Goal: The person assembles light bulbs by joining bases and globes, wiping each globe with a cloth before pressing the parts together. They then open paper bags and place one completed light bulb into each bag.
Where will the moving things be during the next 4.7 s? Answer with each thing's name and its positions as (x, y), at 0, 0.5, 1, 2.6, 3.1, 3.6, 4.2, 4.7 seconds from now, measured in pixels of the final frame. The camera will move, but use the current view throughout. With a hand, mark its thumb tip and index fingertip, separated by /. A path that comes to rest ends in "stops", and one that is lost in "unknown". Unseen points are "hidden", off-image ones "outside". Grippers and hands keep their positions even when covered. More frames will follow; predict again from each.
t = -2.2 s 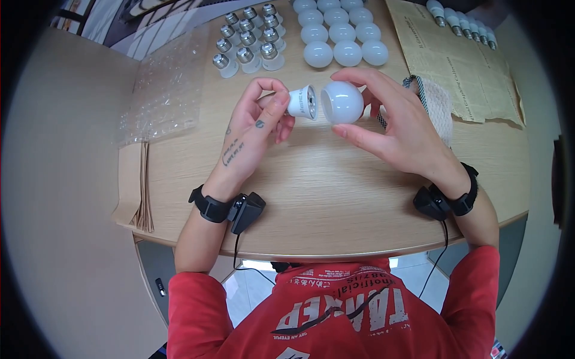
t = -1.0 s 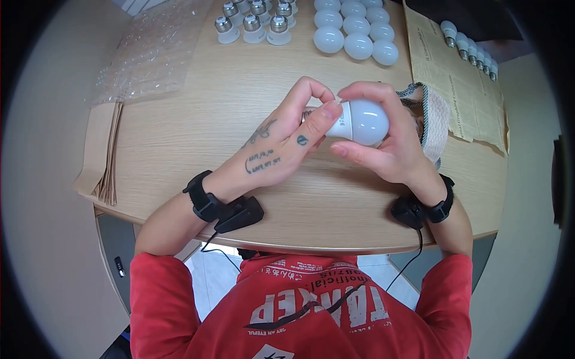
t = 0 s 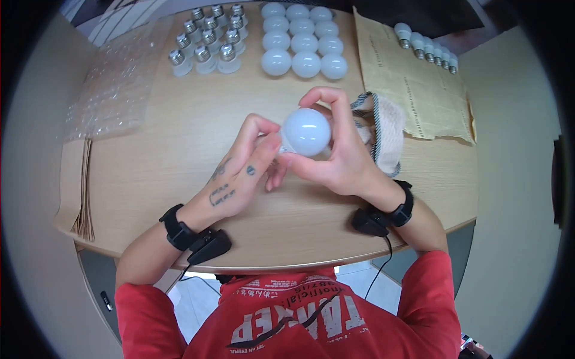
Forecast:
white bulb base with metal screw cap: (283, 142) (319, 107) (410, 33) (395, 37) stops
frosted white bulb globe: (306, 132) (350, 78) (399, 26) (383, 24) (383, 24) (383, 24) (392, 26) (394, 27)
left hand: (274, 136)/(279, 139) (276, 133)/(283, 131) (285, 147)/(289, 134) unknown
right hand: (283, 160)/(305, 102) (324, 106)/(347, 40) (397, 35)/(411, 26) (421, 49)/(428, 50) (418, 46)/(425, 45) (406, 29)/(416, 31) (391, 34)/(403, 31) (397, 38)/(407, 33)

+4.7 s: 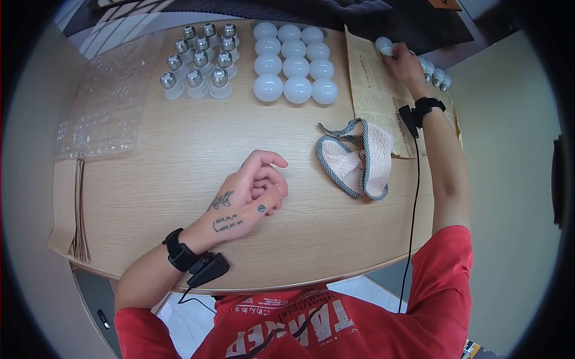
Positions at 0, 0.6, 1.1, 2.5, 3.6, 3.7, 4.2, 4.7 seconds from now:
pale pink cloth with checkered trim: (357, 160) (357, 160) (354, 163) (372, 155) (354, 187) (350, 185) (344, 190) (360, 195)
frosted white bulb globe: (268, 87) (268, 87) (268, 87) (266, 107) (322, 168) (322, 169) (339, 164) (355, 160)
left hand: (281, 187)/(283, 168) (280, 188)/(284, 169) (278, 189)/(285, 169) (276, 121)/(261, 96) (328, 194)/(329, 146) (328, 195)/(334, 143) (328, 189)/(356, 125) (352, 192)/(351, 179)
right hand: (386, 57)/(397, 51) (394, 51)/(405, 55) (355, 129)/(370, 120) (413, 119)/(393, 110) (372, 194)/(358, 189) (361, 191)/(350, 184) (335, 175)/(335, 141) (396, 140)/(354, 122)

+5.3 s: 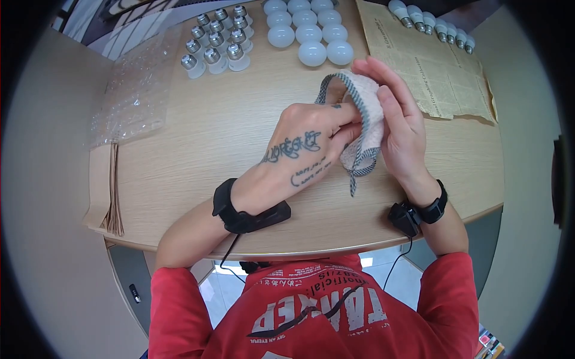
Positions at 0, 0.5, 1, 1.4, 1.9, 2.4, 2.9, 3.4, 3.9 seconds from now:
pale pink cloth with checkered trim: (364, 119) (365, 135) (369, 143) (373, 136) (366, 143) (363, 140) (365, 121) (356, 140) (356, 140)
frosted white bulb globe: hidden hidden hidden hidden (357, 99) (353, 95) (337, 74) (355, 101) (362, 96)
left hand: (349, 128)/(355, 117) (350, 143)/(353, 130) (345, 135)/(354, 126) (357, 143)/(350, 126) (349, 149)/(352, 123) (354, 137)/(349, 116) (339, 87)/(338, 89) (353, 109)/(351, 112) (280, 58)/(269, 51)
right hand: (385, 88)/(368, 58) (363, 100)/(351, 96) (365, 102)/(352, 96) (386, 82)/(358, 87) (377, 90)/(349, 95) (380, 91)/(350, 99) (379, 87)/(376, 65) (348, 123)/(353, 74) (351, 116)/(358, 76)

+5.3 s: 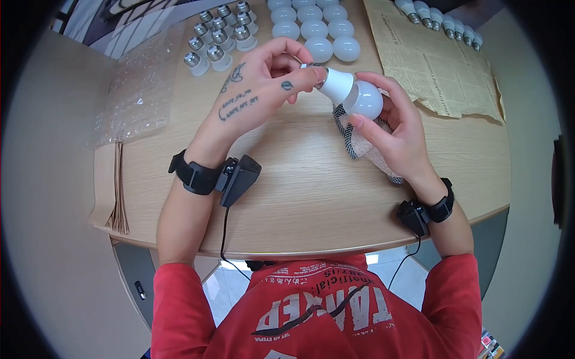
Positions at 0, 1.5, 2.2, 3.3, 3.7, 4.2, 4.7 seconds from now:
frosted white bulb globe: (364, 101) (384, 107) (385, 109) (386, 108) (384, 109) (382, 107) (373, 111)
white bulb base with metal screw cap: (334, 83) (359, 101) (365, 108) (342, 99) (346, 106) (347, 107) (339, 108)
left hand: (320, 73)/(313, 68) (350, 87)/(352, 97) (355, 92)/(353, 103) (326, 75)/(345, 102) (332, 77)/(348, 109) (334, 76)/(347, 103) (331, 81)/(338, 103)
right hand: (352, 121)/(358, 80) (360, 120)/(373, 78) (391, 96)/(372, 83) (365, 109)/(370, 92) (357, 110)/(369, 92) (355, 113)/(368, 90) (346, 117)/(358, 98)

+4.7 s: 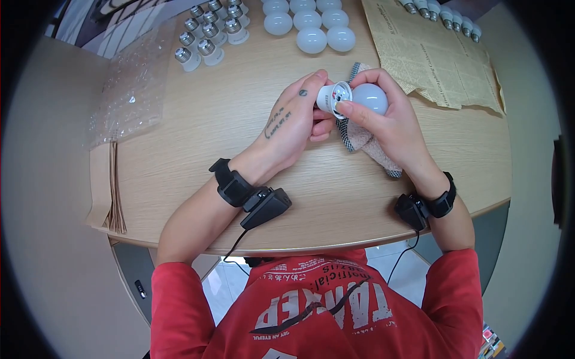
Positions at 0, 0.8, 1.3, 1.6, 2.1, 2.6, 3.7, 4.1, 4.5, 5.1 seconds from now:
frosted white bulb globe: (369, 101) (372, 98) (372, 99) (377, 102) (376, 96) (392, 40) outside stops
white bulb base with metal screw cap: (333, 99) (345, 99) (348, 99) (353, 104) (349, 97) (373, 72) (388, 10) outside stops
left hand: (324, 71)/(332, 93) (333, 73)/(339, 98) (337, 76)/(332, 95) (341, 83)/(337, 99) (336, 86)/(338, 98) (338, 88)/(342, 87) (349, 107)/(349, 100) (349, 105)/(349, 100) (343, 101)/(345, 96) (316, 63)/(302, 49)
right hand: (341, 108)/(353, 89) (373, 83)/(354, 76) (369, 86)/(352, 78) (357, 93)/(353, 85) (349, 98)/(362, 71) (375, 58)/(390, 21) outside outside (380, 12)/(390, 13) (370, 113)/(381, 101)

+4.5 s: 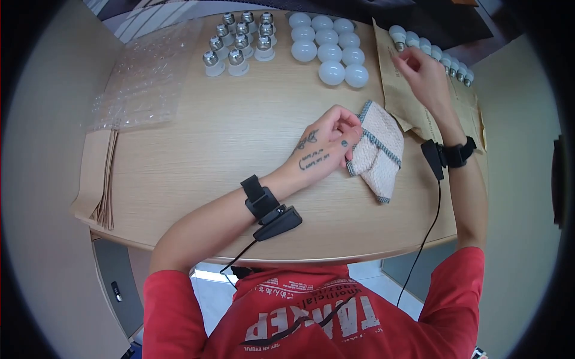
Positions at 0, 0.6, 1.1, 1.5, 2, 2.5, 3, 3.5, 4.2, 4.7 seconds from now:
pale pink cloth with checkered trim: (376, 148) (368, 152) (370, 160) (390, 147) (393, 134) (377, 149) (385, 161) (378, 128) (381, 141) (378, 152)
frosted white bulb globe: (332, 73) (332, 73) (334, 74) (334, 82) (365, 118) (377, 122) (388, 126) hidden hidden (380, 118)
left hand: (358, 133)/(359, 128) (337, 95)/(326, 80) (340, 88)/(332, 62) (342, 95)/(329, 71) (371, 140)/(359, 104) (366, 146)/(367, 115) (380, 146)/(374, 121) (370, 137)/(374, 130) (376, 159)/(379, 152) (364, 153)/(366, 142)
right hand: (396, 60)/(403, 61) (376, 145)/(384, 136) (383, 143)/(383, 141) (422, 103)/(412, 103) (434, 102)/(420, 93) (375, 130)/(374, 108) (408, 111)/(380, 116) (395, 132)/(375, 106) (389, 114)/(375, 122) (389, 113)/(375, 117)

